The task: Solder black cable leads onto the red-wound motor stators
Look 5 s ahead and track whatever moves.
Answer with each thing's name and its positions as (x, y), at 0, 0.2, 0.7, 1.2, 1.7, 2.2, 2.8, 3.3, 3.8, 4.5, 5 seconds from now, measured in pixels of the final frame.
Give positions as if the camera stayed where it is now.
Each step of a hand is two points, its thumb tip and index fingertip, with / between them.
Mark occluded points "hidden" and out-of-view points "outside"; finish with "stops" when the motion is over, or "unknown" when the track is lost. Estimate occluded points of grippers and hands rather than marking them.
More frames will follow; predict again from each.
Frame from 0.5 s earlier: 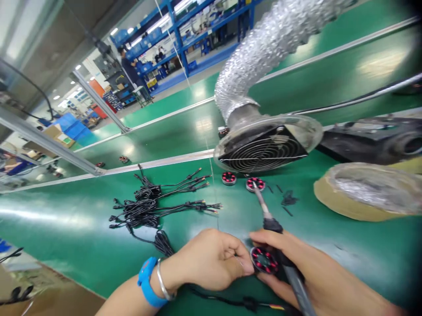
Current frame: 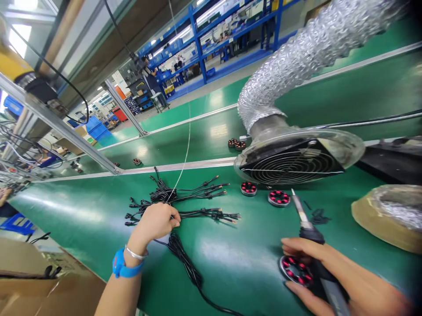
soldering iron: (319, 279) (319, 277) (319, 272) (350, 278) (345, 288) (352, 284) (357, 283) (351, 278) (343, 288) (348, 282) (410, 292)
red-wound motor stator: (293, 274) (294, 272) (296, 268) (306, 265) (300, 257) (302, 258) (300, 253) (299, 251) (298, 249) (304, 252) (308, 254)
black cable lead: (181, 216) (178, 215) (174, 226) (179, 238) (178, 238) (189, 238) (191, 237) (191, 236) (190, 235) (190, 232) (188, 232)
left hand: (175, 220)/(178, 223) (177, 221)/(176, 215) (210, 236)/(205, 227) (262, 259)/(255, 254) (284, 259)/(276, 281) (289, 248)/(282, 270) (294, 254)/(285, 262) (287, 246)/(278, 261) (291, 261)/(284, 273) (298, 252)/(279, 262) (274, 241)/(270, 246)

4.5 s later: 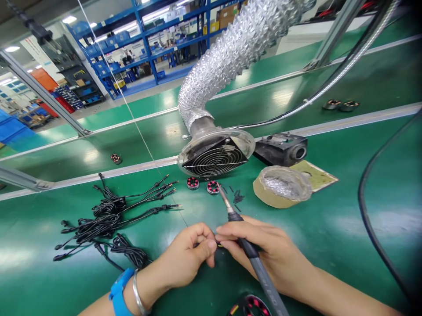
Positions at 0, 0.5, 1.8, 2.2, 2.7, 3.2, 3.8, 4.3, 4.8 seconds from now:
soldering iron: (251, 253) (278, 248) (295, 242) (295, 248) (299, 247) (263, 250) (255, 246) (272, 249) (311, 268)
red-wound motor stator: (227, 236) (230, 237) (232, 236) (232, 236) (232, 236) (229, 237) (234, 234) stops
black cable lead: (132, 252) (133, 251) (137, 248) stops
left hand: (224, 238)/(214, 249) (210, 230)/(208, 237) (211, 228)/(209, 235) (212, 228)/(209, 235) (212, 228)/(209, 236) (220, 233)/(216, 247) (217, 225)/(211, 239) (214, 228)/(211, 239) (211, 230)/(210, 239)
right hand: (228, 237)/(219, 236) (242, 230)/(228, 211) (260, 233)/(251, 231) (262, 238)/(251, 234) (259, 233)/(249, 223) (232, 231)/(222, 231) (231, 233)/(219, 224) (243, 230)/(229, 220) (275, 257)/(257, 251)

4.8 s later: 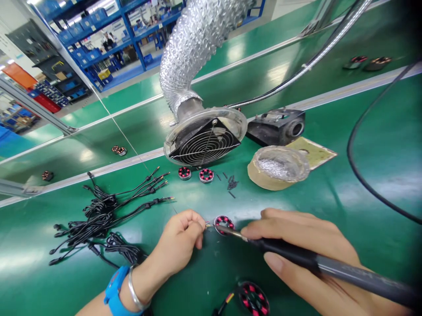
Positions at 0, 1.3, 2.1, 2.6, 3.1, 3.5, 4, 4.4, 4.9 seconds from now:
soldering iron: (307, 259) (257, 252) (254, 258) (251, 245) (254, 249) (260, 250) (321, 265) (315, 266) (328, 277)
left hand: (203, 222)/(203, 231) (207, 221)/(205, 236) (217, 228)/(208, 247) (213, 226)/(206, 241) (211, 228)/(209, 243) stops
right hand: (268, 248)/(247, 245) (225, 226)/(215, 230) (226, 236)/(211, 238) (227, 230)/(211, 230) (225, 231)/(209, 231) (230, 229)/(213, 229) (275, 252)/(261, 252) (273, 255)/(259, 256) (282, 258)/(265, 256)

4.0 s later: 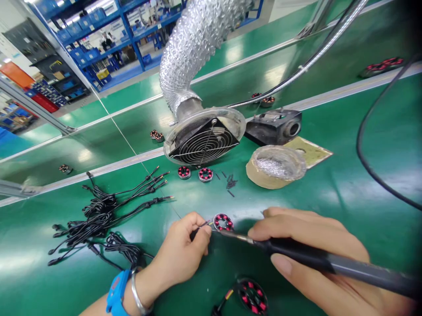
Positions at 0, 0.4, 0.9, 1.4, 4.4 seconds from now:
soldering iron: (316, 259) (311, 261) (323, 270) hidden (159, 204)
black cable lead: (125, 249) (126, 249) (126, 250) (126, 250) (36, 240)
left hand: (210, 226)/(206, 240) (210, 226)/(207, 239) (210, 226)/(207, 240) (210, 226)/(206, 242) (12, 251)/(14, 251)
right hand: (273, 248)/(259, 247) (271, 251)/(257, 252) (280, 253)/(263, 251) unknown

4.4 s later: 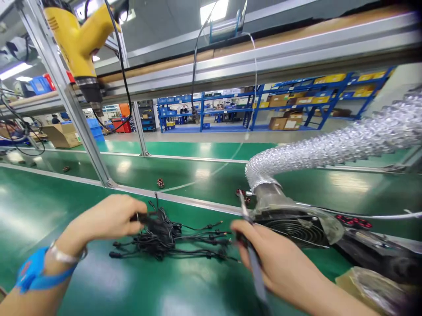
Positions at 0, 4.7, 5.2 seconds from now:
red-wound motor stator: hidden (213, 199) (228, 231)
left hand: (139, 222)/(140, 222) (235, 202)/(229, 203) unknown

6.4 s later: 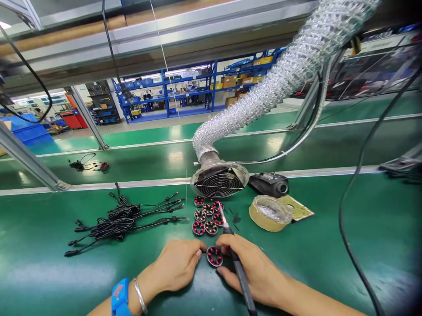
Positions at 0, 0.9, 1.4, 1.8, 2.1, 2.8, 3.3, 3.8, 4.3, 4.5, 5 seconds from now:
soldering iron: (237, 263) (237, 255) (243, 261) (242, 260) (242, 259) (240, 264) (239, 262) (236, 256) (239, 256) (240, 255) (255, 254)
red-wound motor stator: (214, 256) (227, 253) (230, 247) (228, 248) (228, 248) (229, 247) (231, 247) (226, 250) (230, 247) (232, 246) (241, 242)
black cable lead: hidden hidden hidden hidden hidden hidden hidden hidden (137, 233) (145, 251) (149, 254)
left hand: (199, 251)/(207, 253) (218, 243)/(210, 251) (218, 253)/(212, 256) (219, 257)/(213, 263) (222, 256)/(210, 260) (228, 275)/(216, 276) (226, 246)/(215, 258) (206, 235)/(199, 245) (145, 239)/(143, 245) (160, 265)/(158, 271) (214, 264)/(210, 265)
right hand: (226, 261)/(217, 248) (232, 270)/(224, 246) (232, 263)/(223, 244) (231, 259)/(223, 241) (231, 259)/(224, 242) (233, 260)/(220, 242) (233, 259)/(221, 243) (228, 259)/(217, 241) unknown

